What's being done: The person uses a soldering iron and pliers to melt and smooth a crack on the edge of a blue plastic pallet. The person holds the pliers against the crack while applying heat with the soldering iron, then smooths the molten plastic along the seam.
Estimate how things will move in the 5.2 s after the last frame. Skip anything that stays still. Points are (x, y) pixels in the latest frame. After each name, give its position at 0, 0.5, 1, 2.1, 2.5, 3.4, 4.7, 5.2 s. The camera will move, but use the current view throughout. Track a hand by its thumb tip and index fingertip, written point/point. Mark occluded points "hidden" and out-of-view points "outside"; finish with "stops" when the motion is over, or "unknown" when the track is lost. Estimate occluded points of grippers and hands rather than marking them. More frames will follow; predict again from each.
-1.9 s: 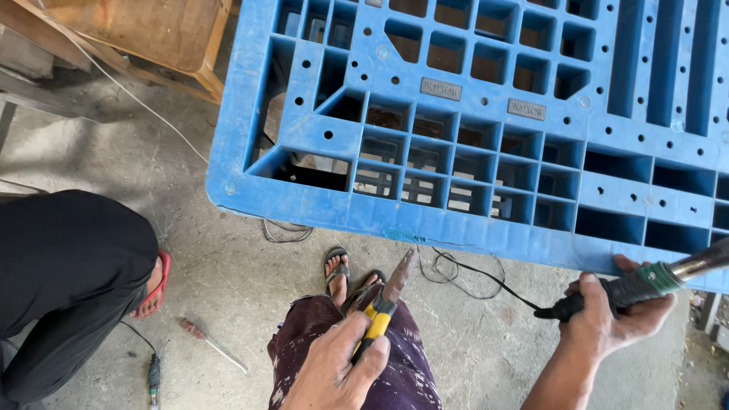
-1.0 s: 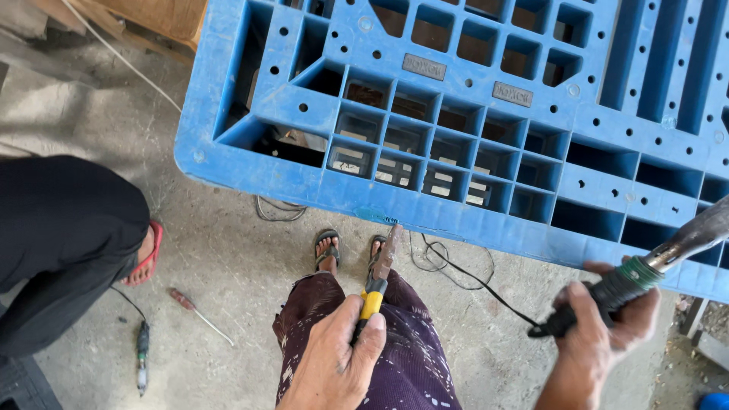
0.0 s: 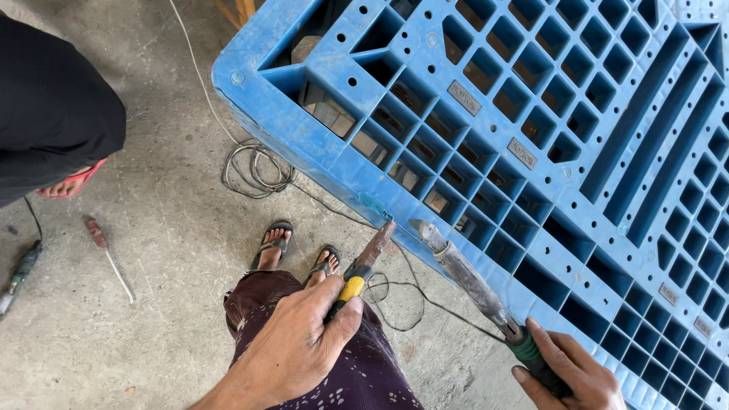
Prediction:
right hand: (512, 364)/(529, 322) (507, 362)/(520, 321) (523, 358)/(531, 314) stops

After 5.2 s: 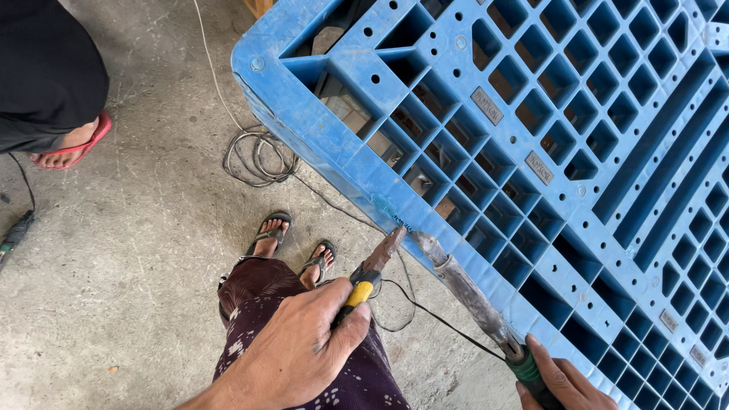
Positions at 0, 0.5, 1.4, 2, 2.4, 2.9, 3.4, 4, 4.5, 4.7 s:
left hand: (367, 309)/(348, 316) (367, 309)/(343, 325) (369, 310)/(343, 325) (371, 315)/(346, 330) (371, 317)/(347, 333) (371, 317)/(352, 332) (371, 321)/(351, 329) stops
right hand: (518, 381)/(530, 337) (519, 378)/(531, 334) (520, 379)/(528, 338) (520, 375)/(532, 338) (521, 374)/(535, 338) (520, 382)/(531, 336) (524, 379)/(538, 338) (532, 379)/(544, 338) stops

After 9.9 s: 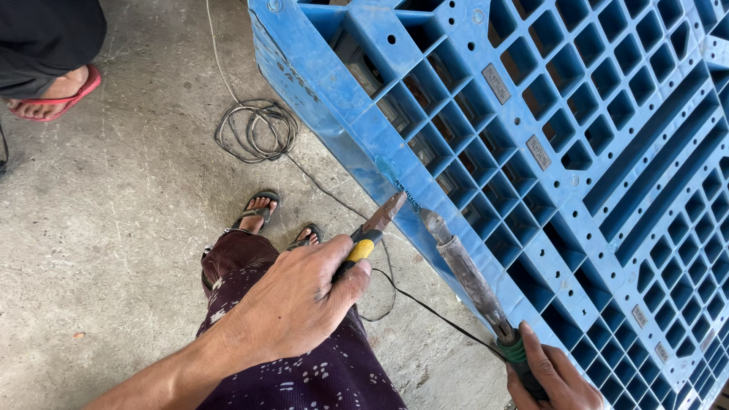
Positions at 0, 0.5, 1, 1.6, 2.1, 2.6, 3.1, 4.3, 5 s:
yellow-handled pliers: (367, 233) (369, 233) (368, 233) (368, 232) (360, 226) (363, 220) (372, 230) (385, 232) (389, 238)
large green-handled soldering iron: (491, 309) (491, 311) (490, 309) (486, 308) (557, 294) (559, 281) (566, 275) (501, 283) (507, 272)
left hand: (369, 269)/(346, 282) (371, 268)/(345, 283) (368, 268)/(348, 283) (374, 265)/(346, 280) (356, 256)/(328, 281) (361, 252)/(334, 275) (373, 258)/(348, 270) (388, 262)/(370, 267) (393, 270)/(374, 277)
right hand: (510, 364)/(523, 328) (512, 365)/(524, 327) (512, 362)/(522, 328) (503, 363)/(519, 327) (514, 340)/(553, 311) (515, 319)/(554, 294) (520, 312)/(552, 287) (529, 331)/(536, 292) (535, 313)/(537, 274)

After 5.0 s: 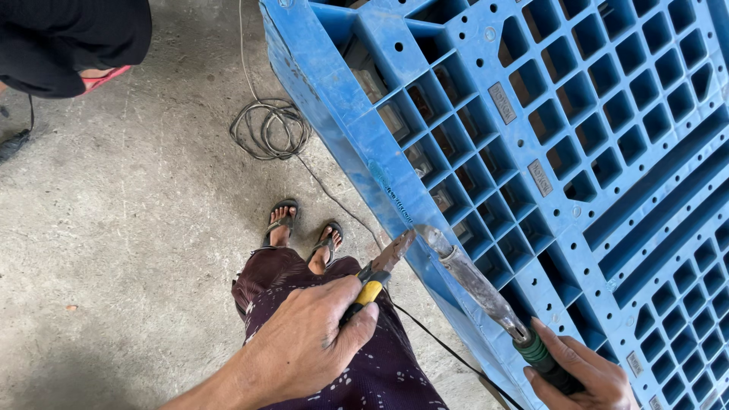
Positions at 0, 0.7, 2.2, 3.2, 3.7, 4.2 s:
large green-handled soldering iron: (505, 315) (508, 321) (509, 320) (511, 323) (522, 319) (522, 325)
right hand: (531, 364)/(537, 323) (538, 369)/(541, 326) (539, 371)/(546, 330) (543, 372)/(551, 330) (568, 380)/(561, 329) (560, 381)/(562, 336)

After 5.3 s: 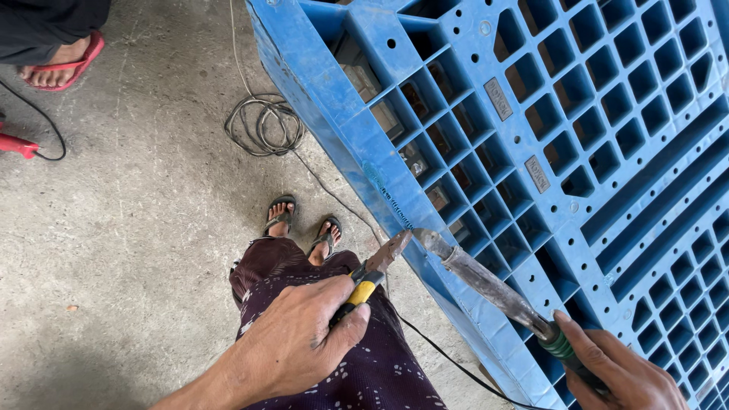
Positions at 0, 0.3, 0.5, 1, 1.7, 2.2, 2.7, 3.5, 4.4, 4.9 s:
large green-handled soldering iron: (524, 313) (520, 310) (519, 311) (518, 309) (521, 312) (517, 320) (518, 315) (508, 318) (506, 324) (511, 325)
right hand: (572, 372)/(562, 321) (562, 359)/(558, 314) (557, 360)/(553, 314) (555, 360)/(552, 317) (555, 361)/(557, 320) (549, 365)/(550, 324) (555, 361)/(557, 320) (534, 368)/(540, 329) (533, 377)/(542, 336) (535, 375)/(547, 330)

